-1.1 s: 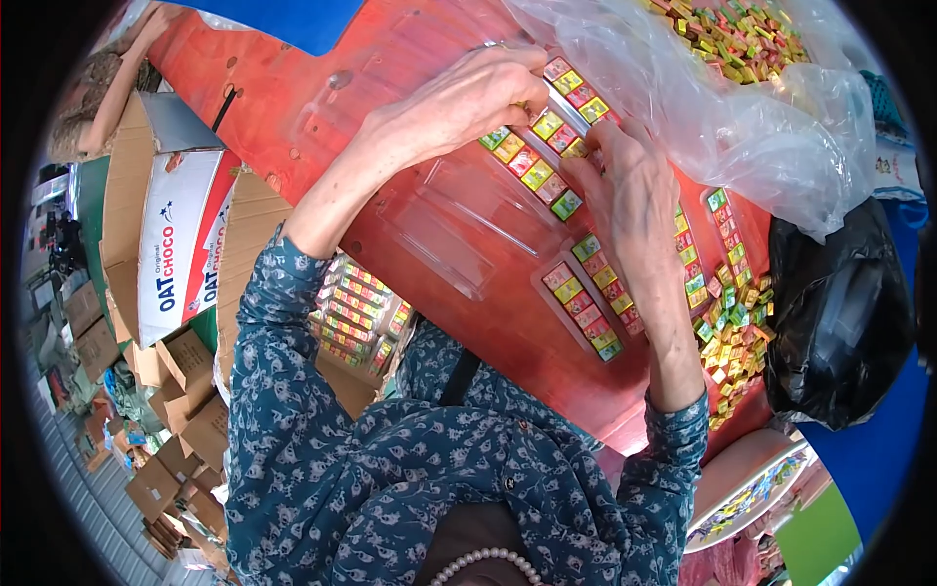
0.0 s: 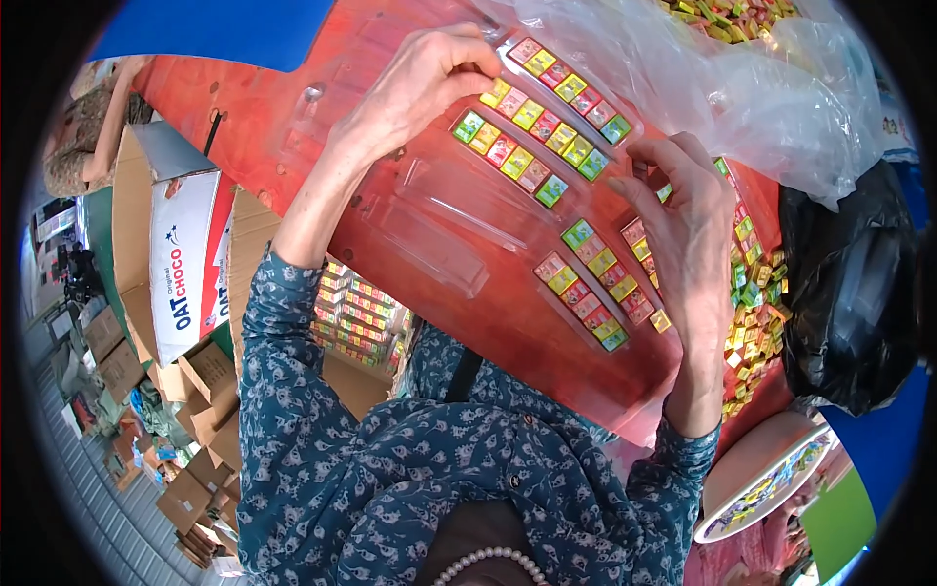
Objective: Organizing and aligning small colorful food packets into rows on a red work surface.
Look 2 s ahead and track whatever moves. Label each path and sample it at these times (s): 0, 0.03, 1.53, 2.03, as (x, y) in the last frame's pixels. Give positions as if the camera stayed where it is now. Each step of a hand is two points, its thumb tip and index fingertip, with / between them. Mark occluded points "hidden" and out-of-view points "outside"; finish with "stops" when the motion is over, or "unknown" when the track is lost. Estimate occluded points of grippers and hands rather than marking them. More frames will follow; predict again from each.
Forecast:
clear tray with a row of colorful packets: (545, 127) (545, 128) (592, 155) (592, 155)
left hand: (491, 81)/(496, 70) (490, 81)/(495, 71) (417, 50)/(418, 37) (645, 370)/(677, 357)
right hand: (628, 183)/(637, 162) (627, 183)/(636, 161) (675, 382)/(701, 370) (694, 395)/(719, 375)

